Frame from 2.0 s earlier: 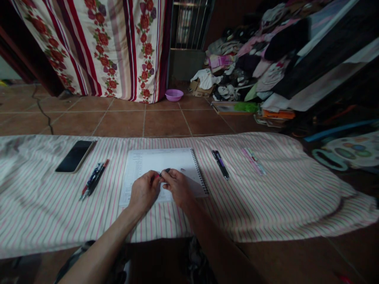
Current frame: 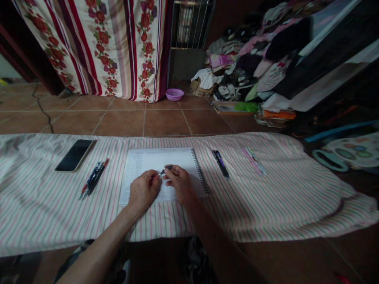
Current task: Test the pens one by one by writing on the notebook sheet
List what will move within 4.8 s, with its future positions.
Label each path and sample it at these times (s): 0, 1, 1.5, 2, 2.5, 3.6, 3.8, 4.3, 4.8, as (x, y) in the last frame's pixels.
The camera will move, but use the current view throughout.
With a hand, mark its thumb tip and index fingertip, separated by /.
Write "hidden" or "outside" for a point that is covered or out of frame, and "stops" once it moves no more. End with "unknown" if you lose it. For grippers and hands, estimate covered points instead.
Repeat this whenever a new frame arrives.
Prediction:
black pen barrel section: (166, 170) (173, 165) (183, 161) (185, 162) stops
right hand: (165, 169)/(165, 168) (174, 163)/(174, 162) (185, 160)/(185, 157) (188, 164)/(187, 160) (191, 168)/(189, 165) (190, 166)/(189, 162) (190, 165)/(189, 162) (181, 164)/(179, 164) (163, 174)/(162, 175)

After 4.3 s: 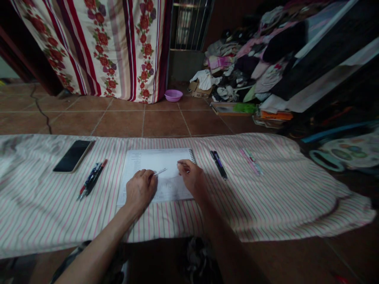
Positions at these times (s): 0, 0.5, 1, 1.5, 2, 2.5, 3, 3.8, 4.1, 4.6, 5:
thin pen ink refill: (161, 171) (159, 173) (163, 172) (165, 172) (171, 168) (165, 170) (161, 168) (161, 170) stops
right hand: (179, 165)/(177, 164) (161, 174)/(160, 175) (161, 173)/(162, 176) (166, 170)/(167, 173) (176, 165)/(177, 170) (171, 167)/(172, 170) (166, 167)/(168, 166) (165, 174)/(164, 171) stops

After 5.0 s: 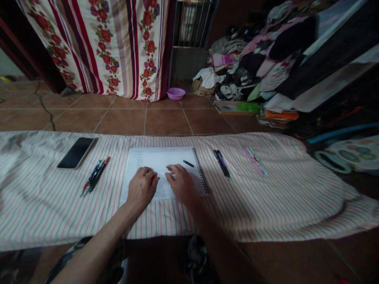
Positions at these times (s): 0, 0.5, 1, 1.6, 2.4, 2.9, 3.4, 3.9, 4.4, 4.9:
pink pen body: hidden hidden (150, 172) (150, 174) (145, 179) (141, 173) (144, 175) (146, 175) (134, 216) hidden
left hand: (158, 177)/(157, 177) (157, 176)/(157, 176) (152, 171)/(154, 171) (153, 179)/(156, 172) (146, 180)/(152, 175) (142, 176)/(145, 173) (149, 178)/(146, 178) (150, 177)/(147, 178) (135, 222)/(139, 216) unknown
right hand: (168, 172)/(166, 169) (176, 166)/(171, 164) (158, 177)/(156, 172) (153, 179)/(149, 177) (150, 179)/(143, 176) (160, 170)/(155, 167) (157, 173)/(153, 171) (150, 181)/(146, 172) (146, 210)/(132, 206) unknown

